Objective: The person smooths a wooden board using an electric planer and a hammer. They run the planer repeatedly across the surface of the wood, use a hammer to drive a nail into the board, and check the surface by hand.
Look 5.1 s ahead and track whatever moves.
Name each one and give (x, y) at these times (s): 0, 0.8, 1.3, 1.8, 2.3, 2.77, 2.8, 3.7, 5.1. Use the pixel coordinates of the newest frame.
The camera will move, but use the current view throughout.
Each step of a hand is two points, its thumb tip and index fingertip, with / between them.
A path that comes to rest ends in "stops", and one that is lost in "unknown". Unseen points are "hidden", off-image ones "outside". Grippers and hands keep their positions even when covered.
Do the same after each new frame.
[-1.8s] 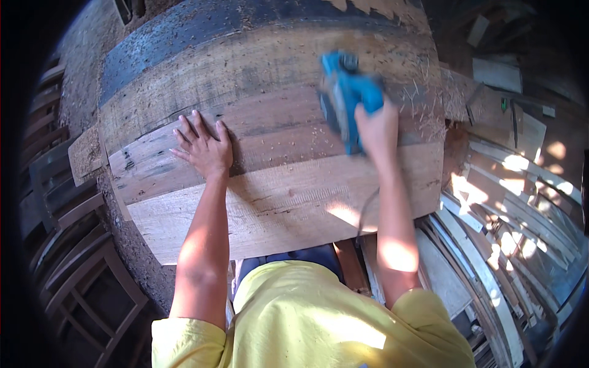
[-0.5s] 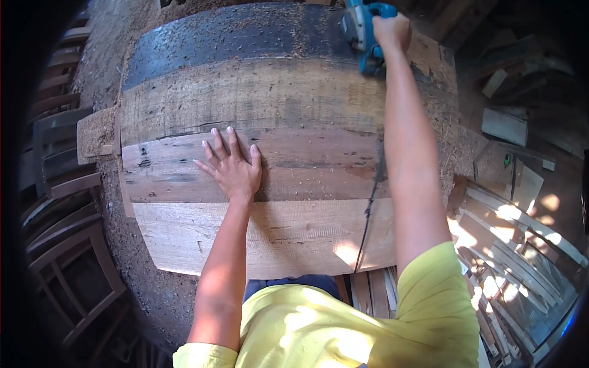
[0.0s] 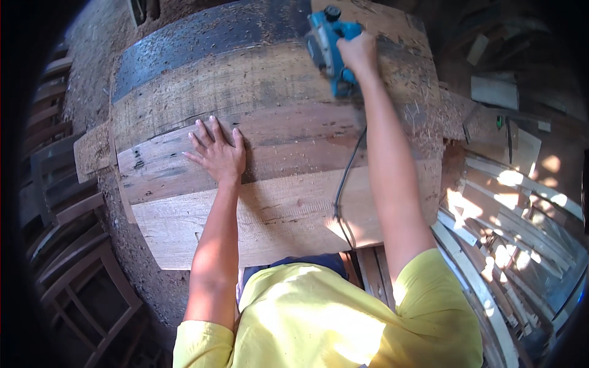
teal electric planer: (333, 51) (343, 221) (317, 61) (313, 0) (324, 199) (322, 235) (322, 226) outside (280, 132)
left hand: (235, 130)/(211, 116) (233, 127)/(210, 114) (237, 131)/(213, 118) (241, 131)/(216, 116) (240, 124)/(214, 110) (237, 128)/(215, 110) (236, 129)/(215, 111) (204, 145)/(183, 126) (204, 141)/(184, 123)
right hand: (342, 39)/(345, 38) (343, 245)/(354, 224) (323, 53)/(332, 48) outside (326, 217)/(339, 199) (325, 254)/(336, 236) (324, 245)/(336, 227) outside (287, 145)/(297, 128)

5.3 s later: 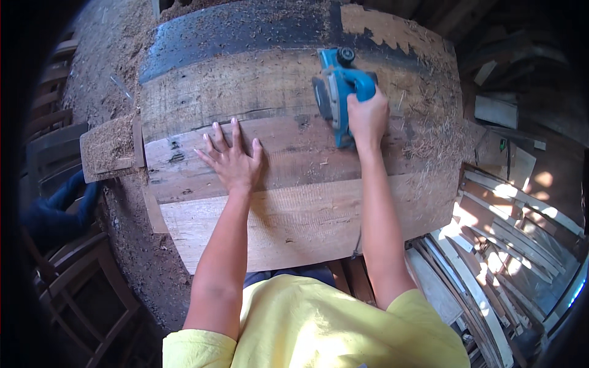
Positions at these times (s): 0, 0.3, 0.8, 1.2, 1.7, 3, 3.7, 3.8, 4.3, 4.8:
teal electric planer: (342, 94) (340, 59) (350, 189) (332, 222) (339, 214) (332, 203) (343, 249) (343, 267) (346, 255) (332, 137)
left hand: (254, 141)/(235, 118) (256, 142)/(236, 119) (252, 132)/(233, 113) (333, 213)/(330, 205) (321, 213)/(313, 196) (347, 198)/(347, 179) (241, 154)/(227, 137) (229, 156)/(212, 140) (222, 120)/(197, 111) (229, 129)/(201, 121)
right hand: (354, 95)/(361, 87) (337, 62)/(342, 59) (341, 217)/(341, 201) (312, 233)/(311, 227) (315, 228)/(315, 223) (319, 220)/(317, 211) (345, 263)/(355, 250) (344, 282)/(352, 275) (346, 272)/(359, 262) (339, 141)/(349, 123)

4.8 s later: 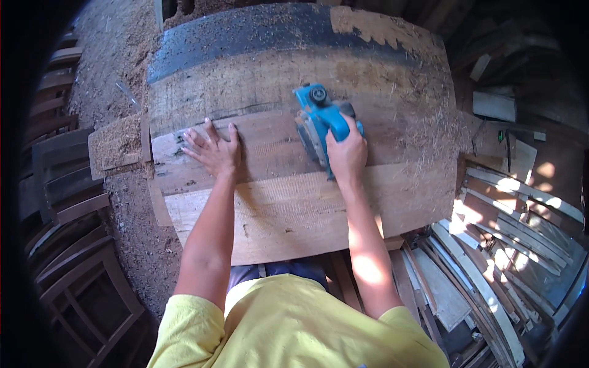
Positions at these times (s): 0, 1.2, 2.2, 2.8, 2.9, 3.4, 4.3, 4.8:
teal electric planer: (326, 127) (322, 236) (280, 58) (273, 15) (275, 38) (299, 265) (257, 63) (265, 26)
left hand: (231, 126)/(205, 119) (232, 125)/(208, 118) (210, 130)/(192, 116) (211, 129)/(194, 114) (212, 129)/(195, 114) (212, 126)/(196, 109) (206, 139)/(195, 118) (204, 138)/(196, 116)
right hand: (332, 130)/(341, 113) (326, 263)/(335, 240) (285, 52)/(295, 43) outside (285, 28)/(291, 25) (302, 287)/(311, 269) (260, 53)/(267, 47) (263, 2)/(272, 0)

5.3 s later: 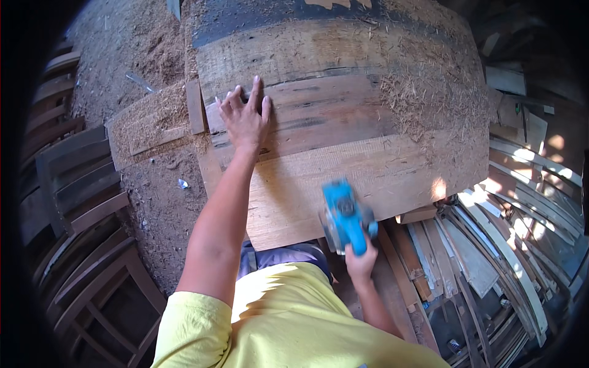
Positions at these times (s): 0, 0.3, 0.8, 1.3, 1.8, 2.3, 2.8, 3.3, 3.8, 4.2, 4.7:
teal electric planer: (346, 217) (341, 207) (309, 16) outside (333, 216) (305, 157) (276, 2) (281, 20) (320, 261) (280, 145) outside
left hand: (268, 99)/(258, 79) (251, 102)/(232, 81) (250, 104)/(224, 85) (250, 106)/(225, 86) (248, 102)/(223, 83) (235, 101)/(225, 82) (230, 105)/(210, 88) (227, 103)/(209, 85) (229, 97)/(213, 81) (221, 100)/(208, 84) (220, 105)/(207, 88)
right hand: (350, 242)/(358, 223) (345, 231)/(354, 211) (314, 1)/outside outside (337, 242)/(345, 220) (312, 184)/(322, 157) outside (281, 11)/(290, 9) (322, 280)/(330, 262) (288, 163)/(297, 141) outside

